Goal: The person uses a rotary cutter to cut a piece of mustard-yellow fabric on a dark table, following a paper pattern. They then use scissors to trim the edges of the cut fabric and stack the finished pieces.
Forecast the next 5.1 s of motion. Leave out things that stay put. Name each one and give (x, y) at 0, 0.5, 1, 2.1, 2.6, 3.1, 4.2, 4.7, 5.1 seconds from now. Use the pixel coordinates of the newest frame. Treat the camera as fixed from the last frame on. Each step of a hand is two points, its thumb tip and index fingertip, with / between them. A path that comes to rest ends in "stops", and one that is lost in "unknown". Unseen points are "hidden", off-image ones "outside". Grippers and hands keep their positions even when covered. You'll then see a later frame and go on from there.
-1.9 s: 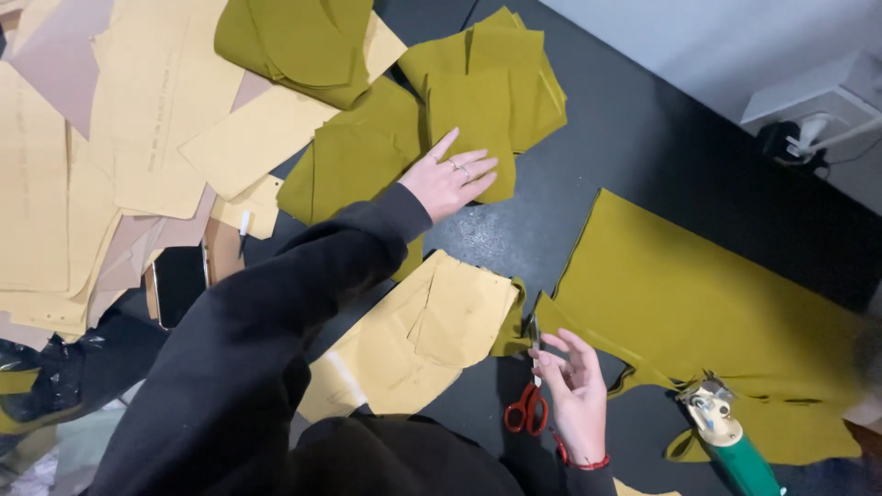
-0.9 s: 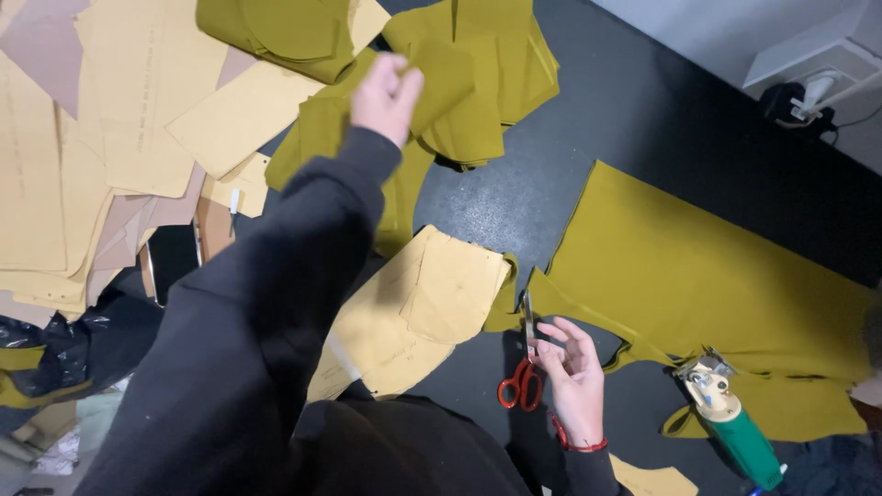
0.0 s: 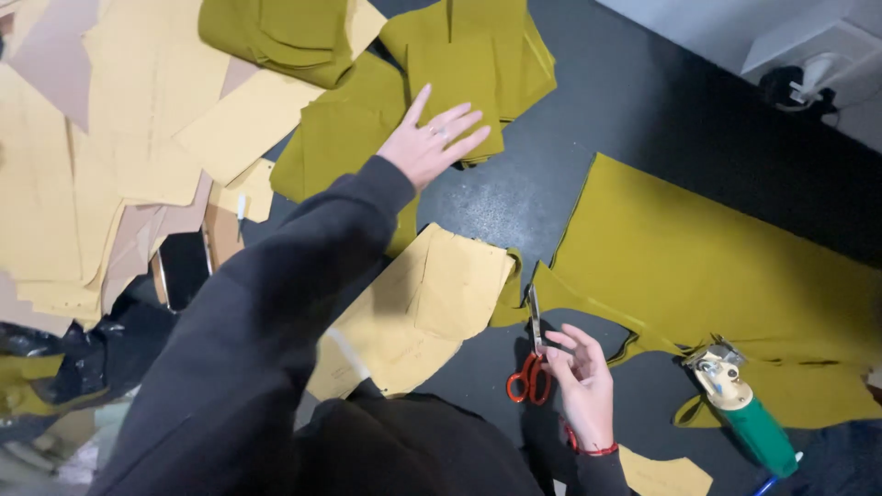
small mustard fabric pocket piece: (455, 85) (481, 60) (513, 217) (500, 133) (486, 172) (587, 232) (510, 34) (476, 84) (476, 84)
small mustard fabric pocket piece: hidden hidden (467, 43) (467, 43) (467, 43) (459, 61) outside outside hidden
green electric rotary cutter: (743, 411) (743, 411) (743, 411) (743, 411) (743, 411) (743, 411) (743, 411) (743, 411) (723, 396)
left hand: (431, 151)/(482, 128) (448, 38)/(457, 19) (485, 210)/(497, 192) (296, 25)/(304, 11) (461, 168)/(462, 151) (459, 146)/(469, 121) outside (309, 153)/(314, 134) (473, 376)/(490, 369)
right hand: (556, 351)/(566, 327) (561, 359)/(570, 333) (555, 261)/(582, 230) (521, 138)/(533, 95) (468, 179)/(489, 113) (583, 226)/(596, 210) (511, 77)/(504, 55) (659, 344)/(681, 328) (704, 418)/(750, 390)

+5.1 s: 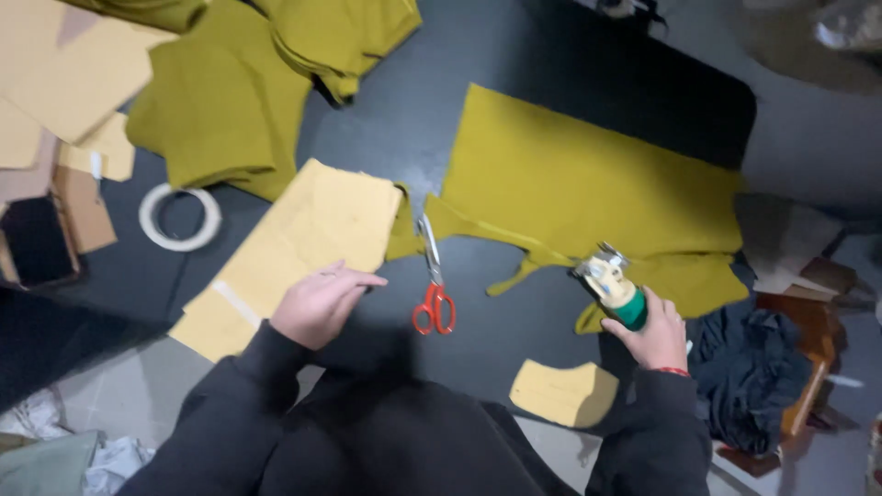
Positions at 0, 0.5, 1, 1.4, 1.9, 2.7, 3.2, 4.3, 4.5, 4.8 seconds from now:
green electric rotary cutter: (620, 296) (686, 373) (640, 392) (648, 339) (574, 333) (558, 304) (472, 261) (458, 265) (457, 285) (458, 309)
mustard fabric scrap strip: (462, 225) (462, 225) (517, 277) (504, 301) (436, 318) (436, 322) (413, 298) (407, 240) (399, 238) (395, 238)
left hand: (361, 289)/(376, 278) (534, 279)/(538, 254) (529, 296)/(525, 280) (515, 317)/(511, 302) (432, 348)/(436, 334) (428, 353)/(442, 341) (413, 356)/(423, 345) (389, 255)/(402, 245) (379, 249)/(392, 240) (370, 251)/(382, 242)
right hand: (608, 321)/(643, 287) (653, 383)/(680, 358) (612, 401)/(608, 381) (626, 359)/(629, 330) (577, 357)/(572, 318) (573, 326)/(566, 288) (489, 286)/(495, 252) (483, 289)/(482, 250) (486, 310)/(478, 270) (484, 334)/(484, 299)

